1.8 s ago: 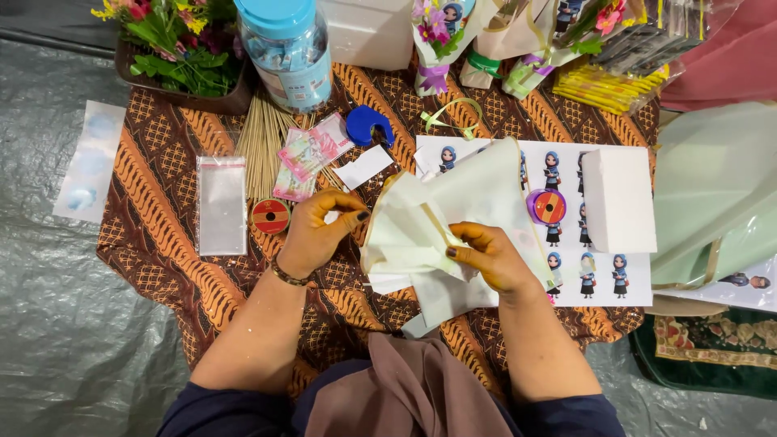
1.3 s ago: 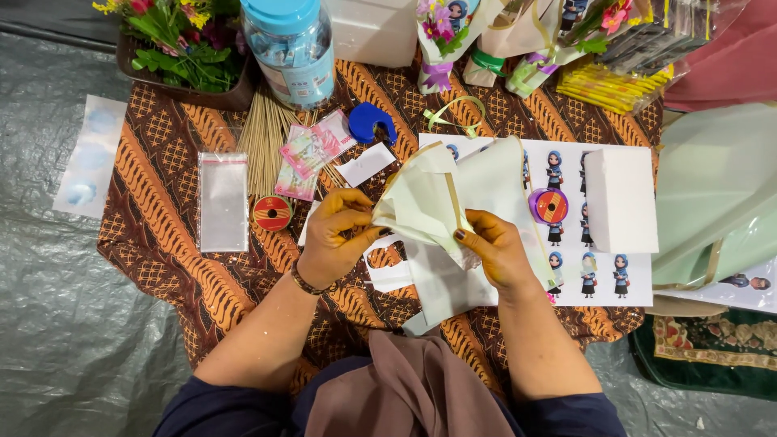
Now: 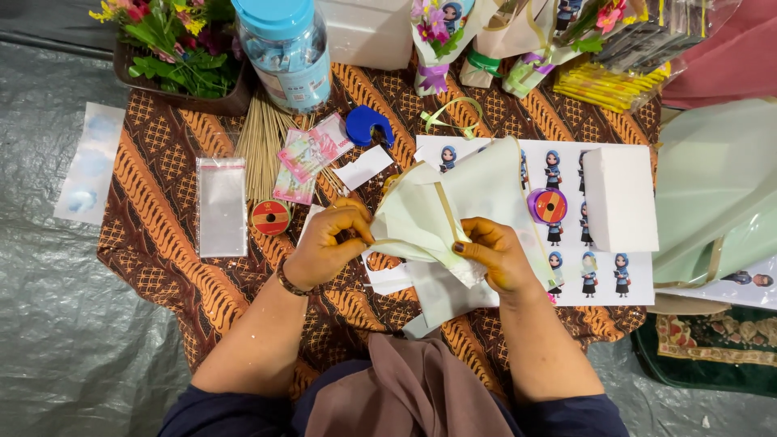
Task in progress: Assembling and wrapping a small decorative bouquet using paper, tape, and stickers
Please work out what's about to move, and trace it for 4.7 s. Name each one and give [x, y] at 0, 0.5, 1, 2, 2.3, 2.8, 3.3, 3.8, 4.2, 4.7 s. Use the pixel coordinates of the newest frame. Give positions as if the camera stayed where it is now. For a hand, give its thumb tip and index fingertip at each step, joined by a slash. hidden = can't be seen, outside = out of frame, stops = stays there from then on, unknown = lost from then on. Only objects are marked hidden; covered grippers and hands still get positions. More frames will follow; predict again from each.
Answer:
pleated pale green paper bouquet cone with gold trim: [422, 221] [423, 222] [422, 224] [421, 205] [399, 240] [391, 270] [392, 270] [392, 275] [393, 269] [397, 267]
left hand: [369, 240]/[371, 242] [375, 242]/[385, 248] [371, 239]/[368, 243] [357, 207]/[358, 207] [362, 212]/[371, 206] [375, 230]/[378, 217] [373, 228]/[382, 222] [369, 236]/[381, 228] [371, 221]/[369, 224] [387, 249]/[391, 248]
right hand: [452, 244]/[453, 227] [451, 246]/[452, 231] [451, 250]/[455, 237] [448, 240]/[456, 220] [438, 258]/[436, 242] [430, 272]/[422, 259] stops

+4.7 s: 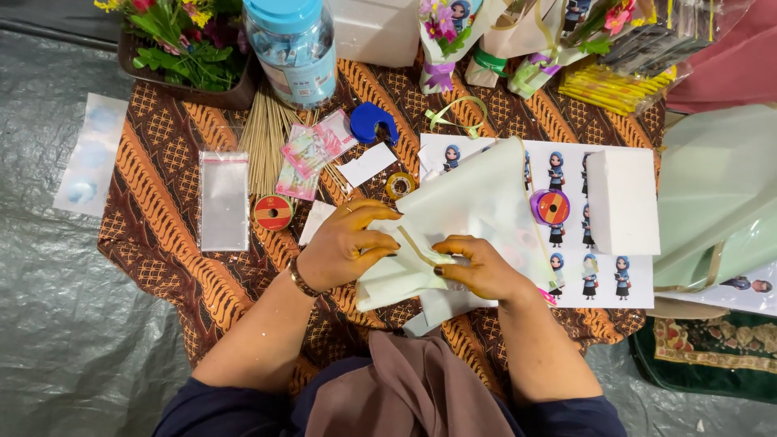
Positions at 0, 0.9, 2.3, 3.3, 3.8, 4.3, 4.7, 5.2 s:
pleated pale green paper bouquet cone with gold trim: [401, 265] [396, 274] [454, 272] [439, 284] [433, 287] [433, 287] [431, 281] [435, 297]
left hand: [392, 246]/[396, 246] [391, 238]/[383, 238] [404, 283]/[414, 267] [394, 279]/[405, 261] [388, 284]/[402, 261] [393, 282]/[412, 261] [385, 272]/[401, 254] [395, 285]/[411, 267]
right hand: [437, 268]/[431, 258] [428, 274]/[424, 267] [475, 253]/[482, 236] [481, 265]/[471, 264] [478, 267]/[469, 269] [472, 250]/[469, 250] [484, 270]/[489, 250] [461, 259]/[465, 260]

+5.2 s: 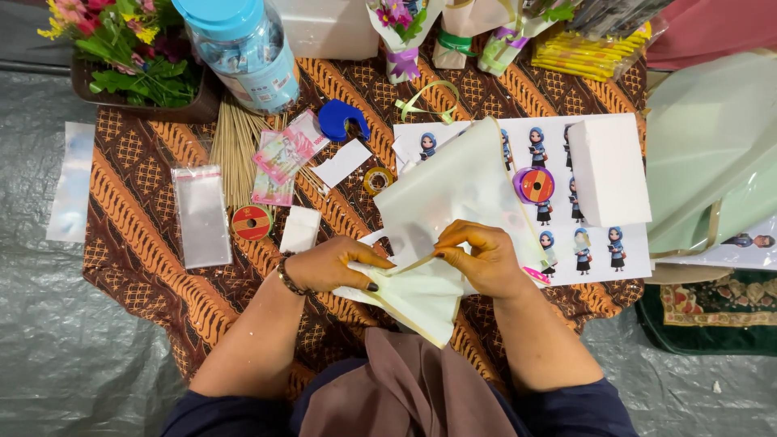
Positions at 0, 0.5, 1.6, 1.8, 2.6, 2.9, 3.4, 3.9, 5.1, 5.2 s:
pleated pale green paper bouquet cone with gold trim: [415, 291] [414, 287] [412, 286] [412, 264] [412, 264] [407, 221] [401, 201] [402, 201] [424, 267] [426, 270]
left hand: [376, 283]/[391, 263] [370, 280]/[384, 259] [366, 281]/[384, 259] [363, 266]/[379, 243] [365, 269]/[381, 245] [358, 242]/[367, 219] [352, 229]/[359, 207] [358, 229]/[362, 207] [379, 279]/[393, 255] [379, 292]/[392, 267]
right hand: [436, 251]/[440, 251] [454, 233]/[454, 229] [473, 221]/[468, 236] [455, 242]/[453, 232] [453, 237]/[452, 239] [467, 234]/[467, 224] [447, 225]/[444, 223] [465, 228]/[470, 238] [448, 232]/[453, 227] [444, 237]/[452, 231]

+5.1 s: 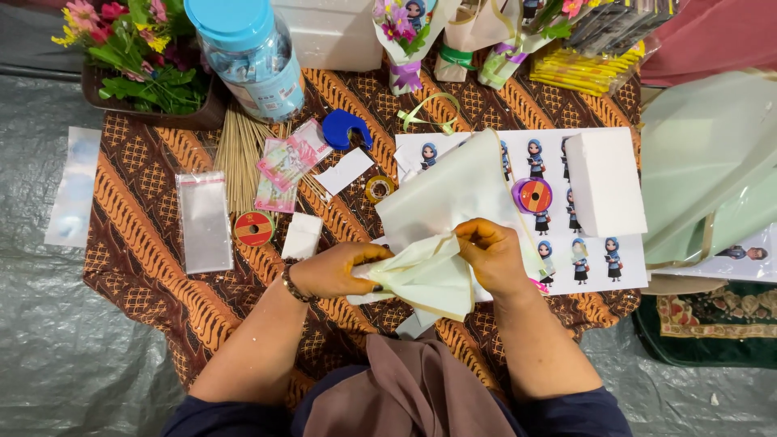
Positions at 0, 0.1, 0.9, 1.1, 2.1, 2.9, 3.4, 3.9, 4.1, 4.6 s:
pleated pale green paper bouquet cone with gold trim: [425, 274] [427, 278] [282, 158] [358, 201] [379, 255] [352, 283] [355, 308] [354, 302] [354, 300] [370, 278]
flat translucent pale green wrapping sheet: [454, 199] [454, 199] [446, 233] [440, 237] [451, 224] stops
left hand: [381, 285]/[394, 262] [380, 298]/[393, 274] [305, 201]/[299, 177] [366, 243]/[360, 233] [377, 299]/[374, 265] [339, 253]/[348, 249] [342, 264]/[336, 272] [341, 262]/[347, 253] [338, 257]/[343, 261] [323, 239]/[332, 249]
right hand: [449, 241]/[454, 236] [445, 245]/[453, 239] [393, 261]/[389, 241] [425, 229]/[435, 211] [400, 282]/[401, 264] [405, 302]/[395, 282] [391, 323]/[394, 315] [396, 318]/[405, 310] [395, 317]/[405, 311] [400, 306]/[414, 301]

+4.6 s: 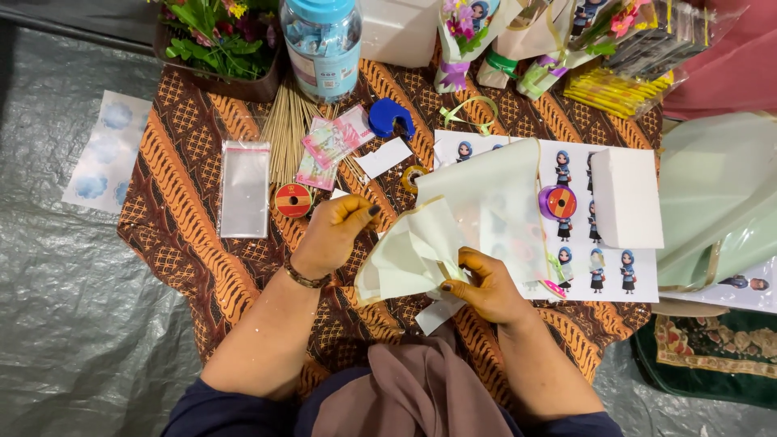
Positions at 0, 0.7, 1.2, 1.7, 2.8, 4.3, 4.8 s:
pleated pale green paper bouquet cone with gold trim: [413, 255] [432, 227] [422, 230] [403, 254] [389, 275] [452, 219] [451, 221]
left hand: [376, 210]/[382, 220] [381, 210]/[386, 211] [380, 208]/[382, 198] [389, 228]/[388, 230] [375, 209]/[389, 206] [446, 272]/[448, 249] [446, 273]/[445, 254]
right hand: [441, 284]/[453, 282] [447, 267]/[456, 261] [438, 270]/[448, 265] [431, 279]/[438, 271] [430, 293]/[431, 285] [467, 253]/[465, 243] [453, 259]/[455, 252]

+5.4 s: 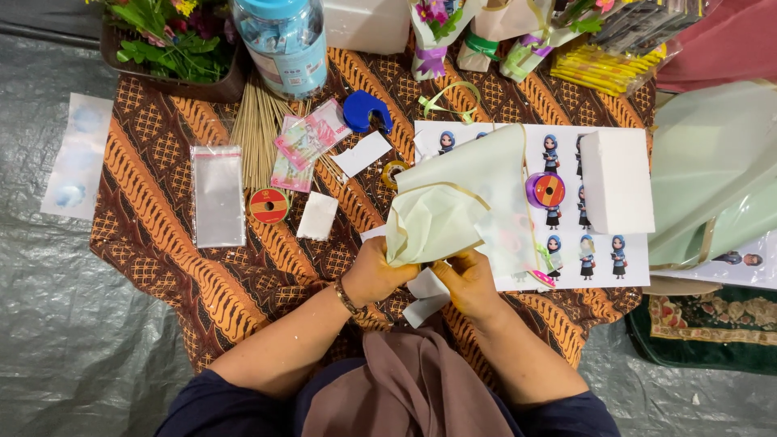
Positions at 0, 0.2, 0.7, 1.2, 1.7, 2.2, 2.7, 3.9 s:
pleated pale green paper bouquet cone with gold trim: [431, 225] [433, 230] [372, 190] [368, 186] [385, 187] [376, 180] [256, 153] [423, 196]
flat translucent pale green wrapping sheet: [489, 185] [489, 185] [477, 206] [474, 200] [477, 225] [466, 198] [410, 168] [368, 179]
small translucent paper strip: [424, 310] [424, 310] [424, 310] [424, 310] [424, 310] [424, 310] [424, 310] [435, 294]
left hand: [420, 269]/[415, 256] [415, 269]/[411, 259] [388, 234]/[379, 213] [405, 239]/[391, 219] [393, 235]/[402, 216] [406, 247]/[402, 214] [325, 190]/[305, 159] [420, 254]/[419, 236]
right hand: [428, 262]/[430, 249] [424, 262]/[430, 248] [440, 280]/[437, 253] [478, 247]/[474, 245] [420, 292]/[408, 269] [392, 289]/[399, 245] [461, 254]/[433, 222] [449, 287]/[456, 294]

